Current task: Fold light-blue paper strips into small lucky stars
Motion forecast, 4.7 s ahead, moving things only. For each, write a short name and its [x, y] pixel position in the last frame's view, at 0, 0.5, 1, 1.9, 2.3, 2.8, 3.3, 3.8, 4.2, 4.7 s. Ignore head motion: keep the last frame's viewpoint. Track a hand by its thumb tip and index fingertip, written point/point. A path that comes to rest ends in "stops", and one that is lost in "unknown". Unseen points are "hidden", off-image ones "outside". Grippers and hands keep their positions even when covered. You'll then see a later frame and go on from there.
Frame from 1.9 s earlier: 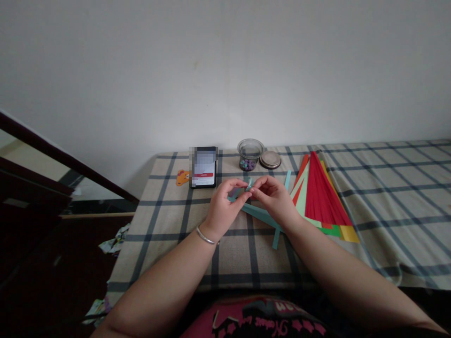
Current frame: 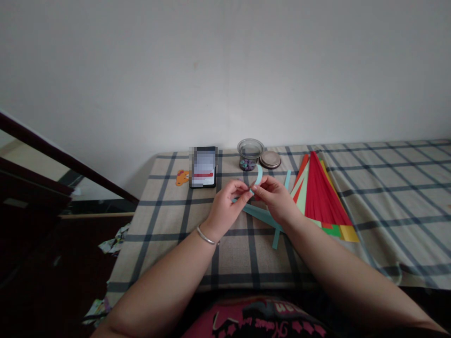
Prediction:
light-blue paper strip with a folded star knot: [258, 179] [261, 178] [266, 177] [265, 183] [265, 184] [249, 189] [270, 185] [270, 185] [271, 186] [268, 183]
left hand: [251, 193]/[247, 191] [252, 194]/[248, 189] [250, 192]/[247, 188] [251, 191]/[252, 187] [249, 192]/[255, 183] [247, 191]/[251, 183] [248, 189]/[249, 187] [248, 190]/[251, 188] [248, 190]/[254, 187] [249, 191]/[259, 188]
right hand: [251, 187]/[257, 190] [250, 186]/[258, 188] [252, 184]/[257, 187] [253, 188]/[254, 190] [252, 188]/[252, 187] [250, 187]/[252, 191] [252, 185]/[251, 189] [252, 187]/[250, 191] [252, 189]/[250, 192] [250, 192]/[248, 195]

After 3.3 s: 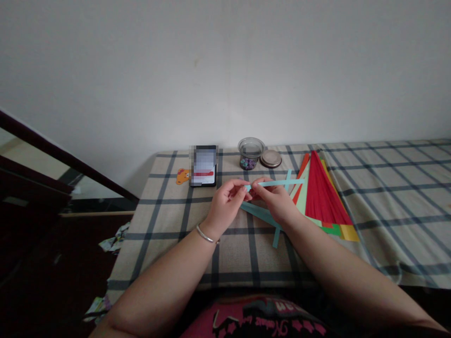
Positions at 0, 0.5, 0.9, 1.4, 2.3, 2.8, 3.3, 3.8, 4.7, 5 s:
left hand: [248, 188]/[249, 186] [249, 189]/[252, 186] [248, 189]/[255, 186] [250, 190]/[259, 186] [248, 189]/[251, 185] [248, 187]/[251, 184] [249, 188]/[254, 182] [252, 193]/[256, 180] [246, 187]/[248, 183] [246, 187]/[248, 183]

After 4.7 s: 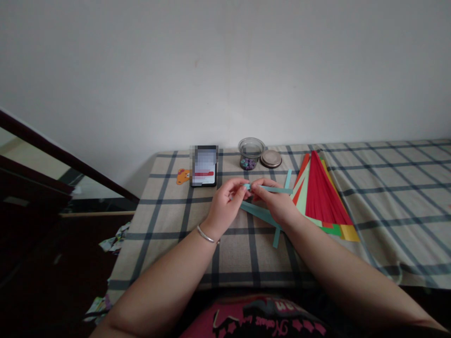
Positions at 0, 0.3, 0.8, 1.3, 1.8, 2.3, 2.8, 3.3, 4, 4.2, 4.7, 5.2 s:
left hand: [246, 187]/[248, 183] [246, 187]/[248, 183] [248, 187]/[250, 183] [248, 188]/[256, 186] [249, 189]/[256, 186] [247, 191]/[255, 184] [246, 189]/[252, 182] [247, 187]/[253, 183] [248, 187]/[254, 183] [249, 188]/[256, 182] [251, 192]/[258, 178] [247, 189]/[250, 185]

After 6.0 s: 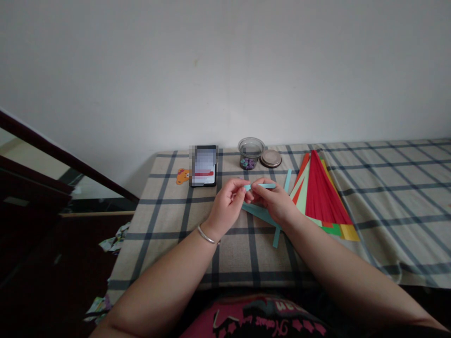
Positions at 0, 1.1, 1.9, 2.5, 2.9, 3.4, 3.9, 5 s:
light-blue paper strip with a folded star knot: [259, 186] [259, 187] [256, 185] [253, 186] [253, 186] [254, 186] [252, 189] [248, 189]
left hand: [248, 188]/[249, 187] [248, 190]/[256, 191] [248, 192]/[254, 183] [247, 188]/[250, 184] [247, 187]/[251, 183] [248, 188]/[252, 184] [250, 190]/[260, 182] [247, 187]/[249, 187]

